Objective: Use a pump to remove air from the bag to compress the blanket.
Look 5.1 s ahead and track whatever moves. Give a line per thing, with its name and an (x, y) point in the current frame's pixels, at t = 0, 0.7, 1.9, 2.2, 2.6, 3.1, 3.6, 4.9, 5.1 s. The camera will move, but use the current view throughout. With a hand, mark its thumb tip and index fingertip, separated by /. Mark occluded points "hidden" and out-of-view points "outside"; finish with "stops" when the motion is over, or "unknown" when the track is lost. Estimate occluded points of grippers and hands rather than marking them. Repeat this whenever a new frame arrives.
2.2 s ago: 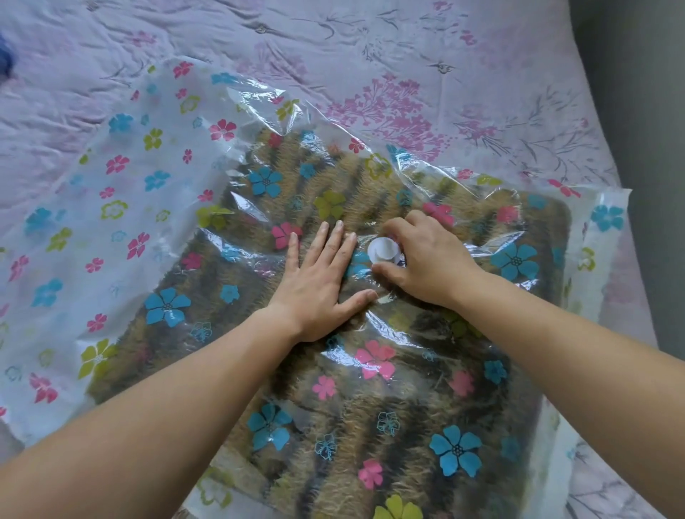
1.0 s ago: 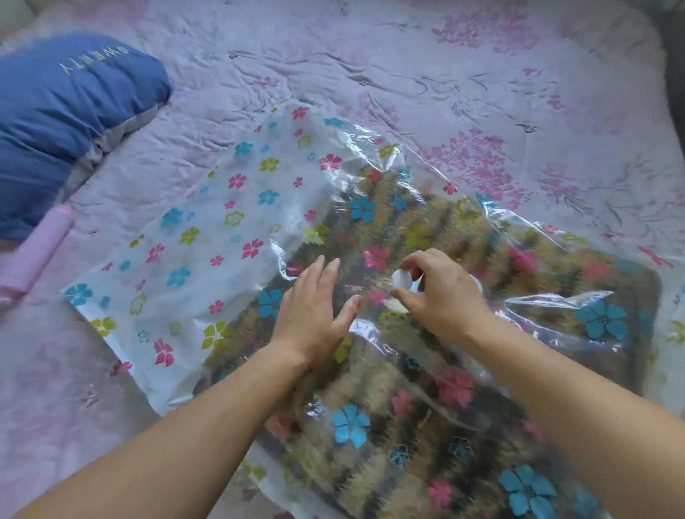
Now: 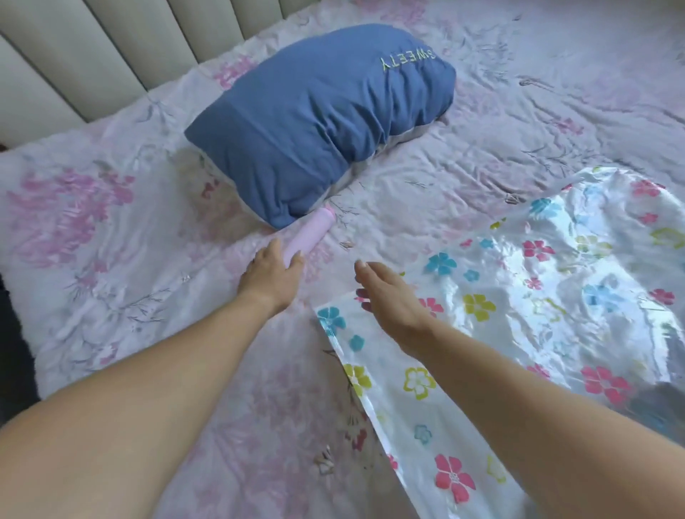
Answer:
pink hand pump: (303, 240) (404, 255) hidden hidden hidden hidden hidden hidden hidden
left hand: (298, 251)/(277, 244) (392, 251)/(378, 266) outside outside outside outside outside outside outside
right hand: (357, 262)/(351, 270) (413, 263)/(389, 263) unknown

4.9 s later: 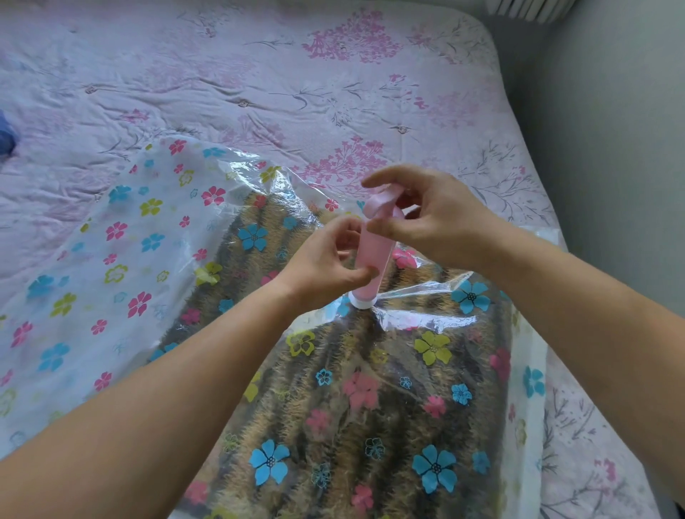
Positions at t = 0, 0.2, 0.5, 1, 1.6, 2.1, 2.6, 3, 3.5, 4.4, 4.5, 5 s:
pink hand pump: (375, 250) (371, 253) (369, 251) (371, 255) (378, 231) (382, 239) (379, 244) (380, 243) (377, 251) (374, 247) (372, 249) (380, 239)
left hand: (377, 271)/(374, 238) (392, 268)/(384, 238) (391, 254)/(381, 205) (386, 257)/(382, 221) (398, 250)/(389, 215) (393, 255)/(389, 222) (397, 257)/(392, 224) (391, 259)/(387, 222) (393, 261)/(391, 227) (391, 252)/(389, 216) (391, 256)/(391, 222) (390, 253)/(387, 216)
right hand: (366, 220)/(362, 184) (358, 228)/(357, 192) (364, 216)/(362, 204) (363, 232)/(363, 217) (376, 94)/(383, 88) (376, 176)/(381, 171) (373, 202)/(376, 184) (380, 159)/(383, 153) (375, 225)/(372, 214) (373, 207)/(375, 201) (374, 223)/(373, 217) outside

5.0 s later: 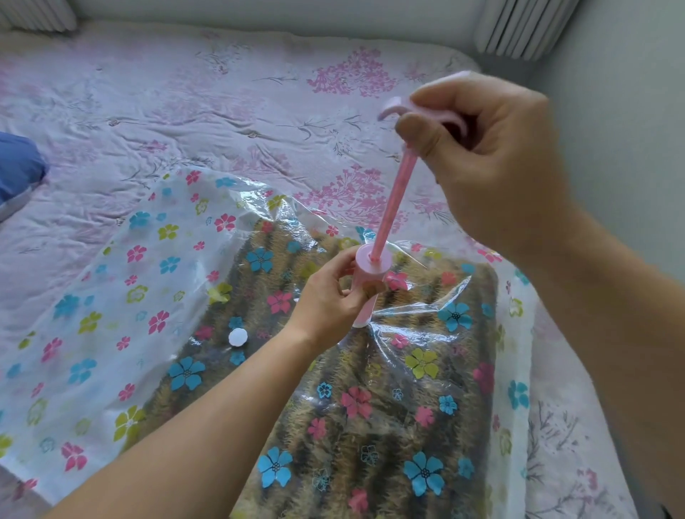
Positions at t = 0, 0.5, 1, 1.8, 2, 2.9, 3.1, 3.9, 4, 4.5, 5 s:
pink hand pump: (371, 271) (365, 280) (368, 280) (364, 287) (367, 284) (368, 285) (370, 286) (368, 293) (368, 290) (366, 292) (373, 287)
left hand: (382, 279)/(380, 247) (377, 286)/(373, 258) (379, 293)/(375, 265) (378, 295)/(375, 270) (378, 298)/(373, 265) (381, 301)/(376, 264) (381, 300)/(378, 270) (378, 302)/(376, 275) (380, 301)/(375, 272) (379, 303)/(374, 276) (384, 300)/(380, 260)
right hand: (403, 111)/(403, 107) (363, 257)/(363, 251) (363, 253)/(364, 241) (360, 274)/(360, 263) (363, 248)/(365, 235) (391, 178)/(390, 159) (362, 255)/(357, 254) (366, 268)/(366, 274) (368, 259)/(368, 267) (364, 264)/(358, 273) (419, 155)/(406, 174)

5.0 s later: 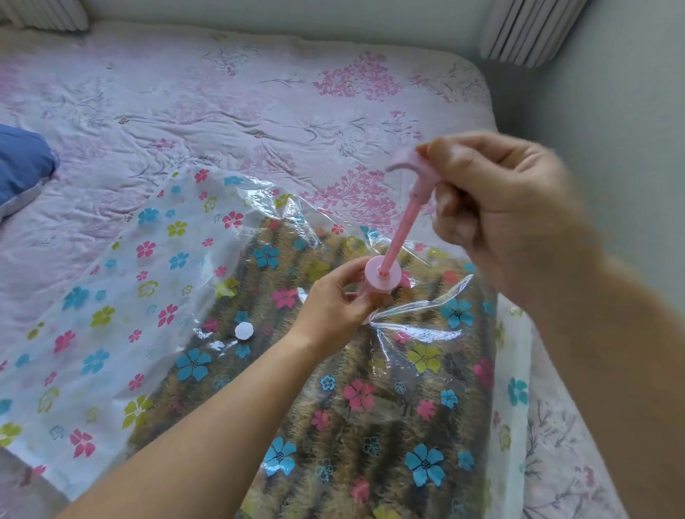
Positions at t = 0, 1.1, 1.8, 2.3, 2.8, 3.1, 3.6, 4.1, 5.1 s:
pink hand pump: (381, 278) (376, 275) (376, 277) (374, 278) (369, 281) (376, 279) (373, 280) (367, 282) (375, 281)
left hand: (390, 293)/(386, 255) (386, 291)/(382, 256) (386, 292)/(383, 256) (385, 292)/(383, 263) (381, 293)/(379, 271) (385, 295)/(381, 259) (382, 293)/(379, 262) (379, 296)/(377, 275) (382, 297)/(377, 262)
right hand: (430, 150)/(417, 168) (398, 203)/(392, 221) (419, 170)/(407, 183) (386, 237)/(380, 254) (382, 254)/(375, 266) (417, 179)/(408, 191) (385, 228)/(380, 247) (382, 259)/(375, 272) (412, 182)/(402, 202)

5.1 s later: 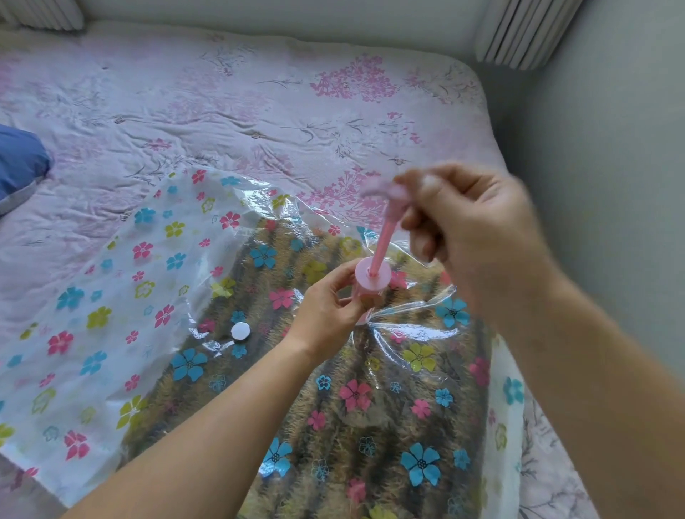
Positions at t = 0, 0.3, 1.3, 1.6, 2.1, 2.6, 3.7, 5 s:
right hand: (408, 179)/(398, 198) (376, 250)/(369, 268) (399, 205)/(390, 222) (392, 224)/(385, 245) (388, 249)/(382, 265) (394, 222)/(388, 240) (422, 163)/(415, 185) (384, 232)/(381, 249)

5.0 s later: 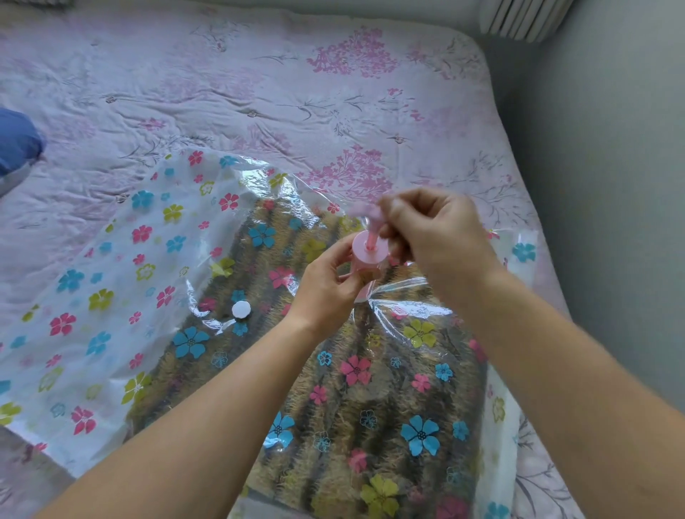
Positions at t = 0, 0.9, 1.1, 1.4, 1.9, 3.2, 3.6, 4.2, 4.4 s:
right hand: (383, 203)/(380, 221) (397, 170)/(393, 190) (423, 136)/(418, 157) (382, 216)/(379, 236) (378, 228)/(376, 243) (378, 227)/(375, 244) (387, 191)/(383, 207) (381, 193)/(378, 212) (376, 219)/(373, 238)

